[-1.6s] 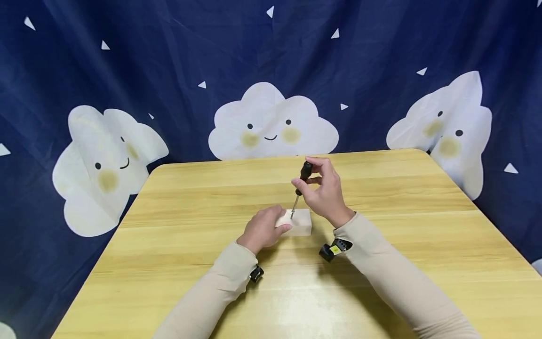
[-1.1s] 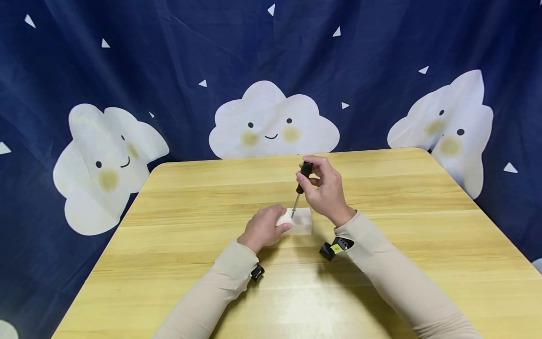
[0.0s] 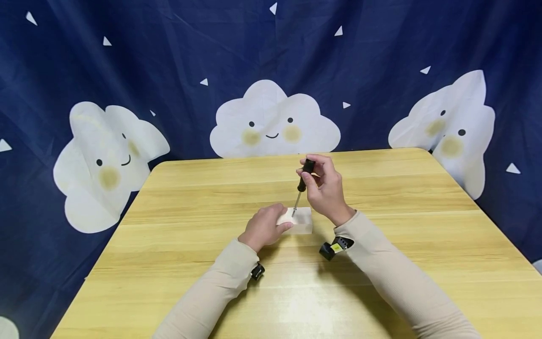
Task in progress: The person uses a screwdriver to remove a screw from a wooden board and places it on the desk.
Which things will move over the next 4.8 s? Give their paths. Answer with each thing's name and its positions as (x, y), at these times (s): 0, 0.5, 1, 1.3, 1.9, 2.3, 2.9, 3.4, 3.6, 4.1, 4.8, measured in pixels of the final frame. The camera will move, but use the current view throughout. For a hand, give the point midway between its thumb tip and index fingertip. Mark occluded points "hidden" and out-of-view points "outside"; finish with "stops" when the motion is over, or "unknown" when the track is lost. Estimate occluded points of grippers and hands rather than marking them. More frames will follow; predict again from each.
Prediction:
black-handled screwdriver: (303, 184) (302, 185) (298, 185) (304, 185) (303, 183) (305, 182) (304, 183) (304, 183) (305, 183) (306, 182) (313, 178)
right hand: (303, 164) (299, 169) (294, 169) (299, 168) (301, 166) (304, 165) (303, 166) (303, 165) (306, 164) (309, 163) (317, 159)

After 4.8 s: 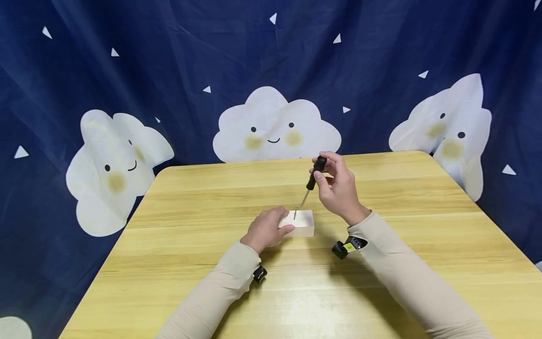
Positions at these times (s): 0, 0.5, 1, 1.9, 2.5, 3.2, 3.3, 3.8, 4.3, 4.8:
black-handled screwdriver: (313, 181) (326, 177) (337, 177) (340, 186) (342, 188) (340, 189) (338, 190) (332, 203) (326, 212) (327, 216)
small metal screw: (295, 216) (295, 216) (295, 216) (296, 213) (296, 215) (279, 204) (276, 206) (260, 215) hidden hidden
left hand: (290, 221) (290, 221) (293, 217) (298, 214) (294, 214) (278, 207) (272, 207) (257, 219) (254, 229) (255, 232)
right hand: (316, 162) (331, 159) (343, 160) (345, 172) (347, 176) (343, 179) (341, 183) (331, 203) (329, 225) (328, 235)

